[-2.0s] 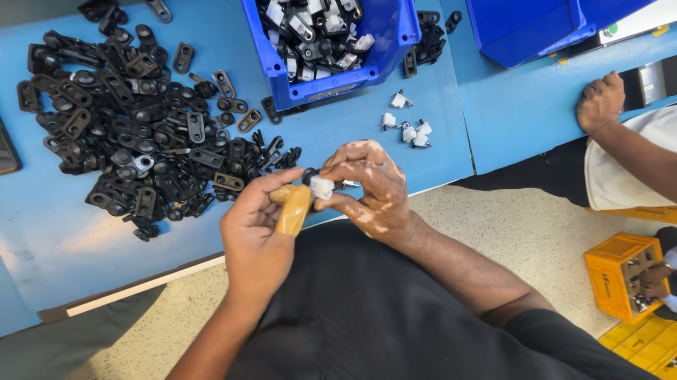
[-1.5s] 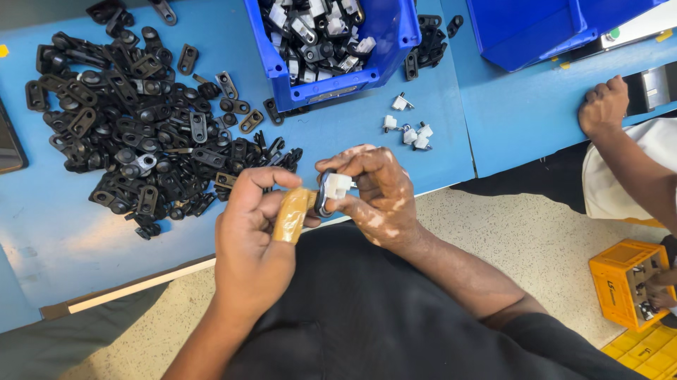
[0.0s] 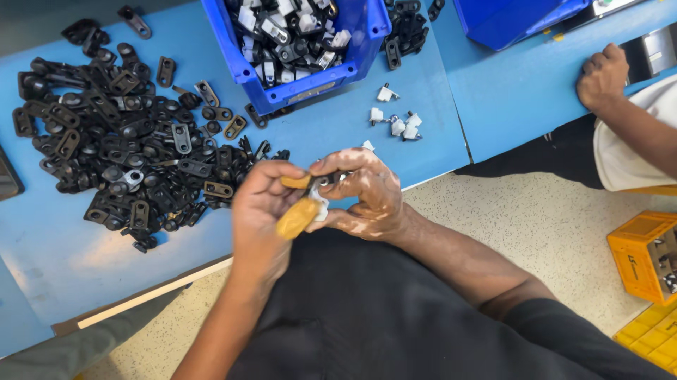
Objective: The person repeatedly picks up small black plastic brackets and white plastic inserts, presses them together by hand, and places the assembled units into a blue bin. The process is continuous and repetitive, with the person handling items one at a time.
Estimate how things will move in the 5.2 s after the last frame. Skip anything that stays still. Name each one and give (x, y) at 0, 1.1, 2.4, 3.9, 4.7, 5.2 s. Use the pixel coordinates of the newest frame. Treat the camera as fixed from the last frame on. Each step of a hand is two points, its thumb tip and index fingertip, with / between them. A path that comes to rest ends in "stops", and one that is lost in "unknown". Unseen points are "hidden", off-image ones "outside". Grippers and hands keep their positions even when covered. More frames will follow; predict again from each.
black plastic bracket: hidden hidden (322, 135) (293, 173) (294, 194) (282, 185)
white plastic insert: hidden hidden (380, 130) (307, 186) (307, 202) (291, 195)
left hand: (299, 193)/(288, 181) (290, 124)/(247, 90) (323, 142)/(329, 124) (292, 206)/(284, 172) (288, 199)/(282, 189) (273, 198)/(268, 178)
right hand: (309, 227)/(327, 190) (387, 98)/(397, 71) (375, 136)/(378, 116) (313, 205)/(314, 177) (301, 212)/(306, 186) (286, 209)/(294, 182)

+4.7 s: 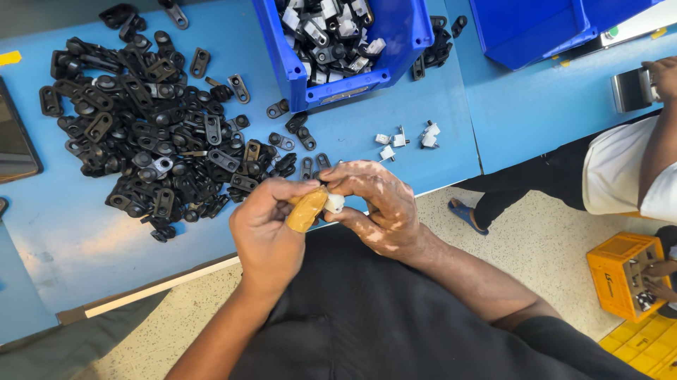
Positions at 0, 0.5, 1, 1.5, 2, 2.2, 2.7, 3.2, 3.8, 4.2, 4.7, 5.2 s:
black plastic bracket: (323, 194) (311, 186) (324, 182) (344, 186) (339, 191) (343, 186) (341, 197) (344, 199) (349, 202) (342, 206) (358, 224) hidden
white plastic insert: (334, 203) (319, 195) (336, 196) (353, 193) (350, 195) (353, 195) (355, 191) (373, 203) (358, 217) (350, 222) (357, 236) hidden
left hand: (316, 199)/(311, 189) (300, 198)/(298, 178) (307, 202)/(304, 160) (319, 211)/(331, 186) (321, 198)/(333, 196) (339, 196)/(329, 178) (327, 201)/(318, 181) (341, 209)/(321, 195) (338, 191)/(324, 181) (331, 199)/(328, 181) (305, 179)/(309, 164) (318, 170)/(323, 157)
right hand: (327, 212)/(335, 187) (313, 209)/(324, 183) (334, 207)/(339, 182) (353, 201)/(354, 186) (343, 212)/(351, 184) (342, 217)/(355, 183) (351, 211)/(369, 174) (349, 222)/(357, 200) (350, 220)/(364, 197) (338, 241)/(373, 195) (357, 249)/(341, 216) (375, 143)/(373, 134)

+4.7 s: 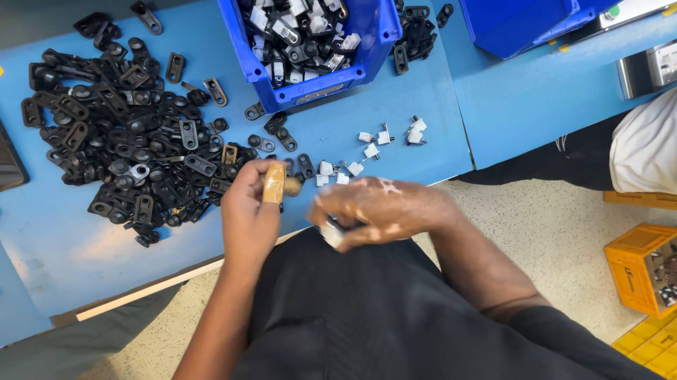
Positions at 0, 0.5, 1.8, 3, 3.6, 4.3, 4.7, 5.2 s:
black plastic bracket: hidden hidden (313, 194) (321, 190) (314, 171) (326, 193) hidden hidden
white plastic insert: (365, 137) hidden (313, 178) (345, 182) (322, 197) (331, 210) hidden hidden
left hand: (279, 178)/(283, 163) (301, 168)/(305, 155) (301, 193)/(291, 170) (309, 193)/(298, 175) (303, 185)/(288, 164) (317, 198)/(297, 169) (298, 188)/(293, 173) (283, 177)/(295, 163)
right hand: (332, 248)/(313, 215) (362, 138)/(360, 129) (323, 185)/(316, 164) (327, 192)/(334, 176) (316, 215)/(330, 183) (326, 232)/(333, 193) (325, 158)/(322, 142) (324, 170)/(319, 155)

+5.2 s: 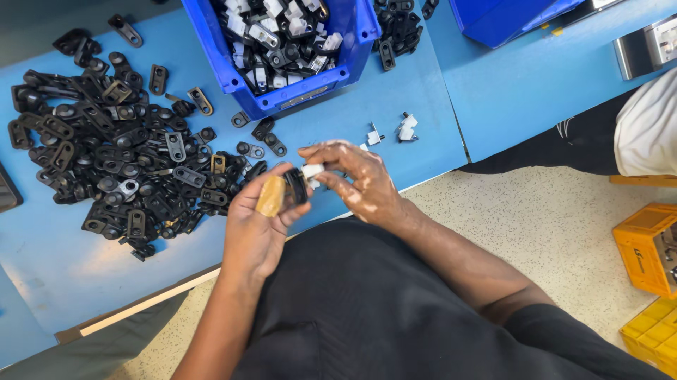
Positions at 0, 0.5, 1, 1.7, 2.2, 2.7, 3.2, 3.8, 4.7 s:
black plastic bracket: (296, 187) (312, 206) (302, 188) (314, 198) (322, 186) (319, 202) (317, 203) hidden hidden
white plastic insert: (312, 170) (311, 194) (316, 196) (342, 194) (354, 184) (319, 228) (323, 221) hidden hidden
white plastic insert: hidden hidden hidden hidden hidden hidden (312, 184) (312, 184) (299, 200)
left hand: (279, 184)/(290, 170) (301, 211)/(294, 190) (303, 210)/(291, 177) (296, 204)/(283, 188) (308, 198)/(286, 185) (305, 202)/(296, 183) (293, 204)/(292, 189) (290, 177)/(275, 161) (274, 195)/(286, 200)
right hand: (319, 177)/(313, 161) (323, 195)/(310, 184) (316, 211)/(323, 179) (317, 215)/(325, 189) (329, 195)/(334, 176) (309, 249)/(330, 211) (307, 244)/(332, 202) (322, 158)/(324, 135) (305, 204)/(300, 189)

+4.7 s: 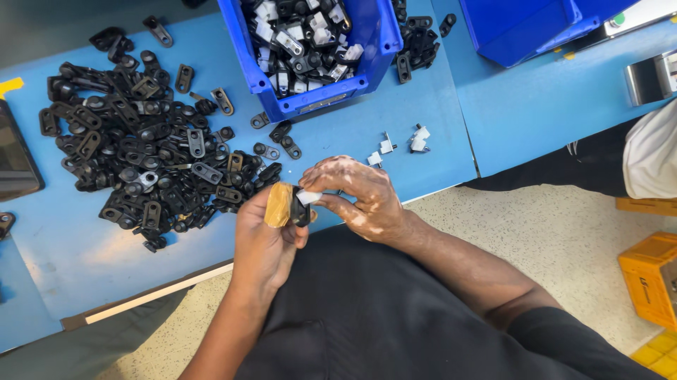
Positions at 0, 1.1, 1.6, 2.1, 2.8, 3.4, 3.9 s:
black plastic bracket: (300, 209) (302, 205) (301, 200) (301, 180) (302, 199) (311, 199) hidden
white plastic insert: (309, 196) (312, 204) (312, 203) (326, 179) (311, 217) (317, 215) hidden
left hand: (284, 191)/(296, 197) (297, 203)/(285, 186) (294, 216)/(275, 195) (278, 218)/(262, 195) (279, 203)/(274, 176) (292, 207)/(292, 188) (287, 151)/(279, 137)
right hand: (314, 201)/(310, 186) (308, 217)/(317, 190) (309, 221)/(317, 193) (303, 194)/(312, 182) (302, 233)/(315, 203) (308, 234)/(324, 200) (344, 164)/(342, 139)

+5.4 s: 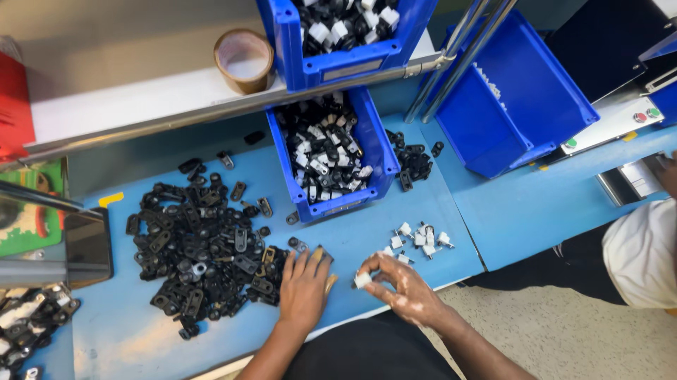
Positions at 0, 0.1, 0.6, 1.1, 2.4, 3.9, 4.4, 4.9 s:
black plastic bracket: hidden hidden (350, 271) (344, 277) (342, 265) (337, 260) (350, 276) hidden
white plastic insert: (362, 280) (361, 272) (372, 259) (356, 285) (352, 272) (353, 280) (352, 294) hidden
left hand: (333, 276)/(327, 256) (337, 267)/(336, 250) (339, 284)/(346, 264) (338, 270)/(333, 268) (339, 285)/(328, 253) (333, 277)/(320, 258) (332, 271)/(326, 258) (327, 297)/(321, 275)
right hand: (362, 283)/(359, 273) (363, 278)/(360, 267) (370, 267)/(371, 254) (359, 289)/(361, 273) (349, 286)/(355, 263) (347, 292)/(352, 271) (342, 301)/(362, 276) (368, 249)/(377, 213)

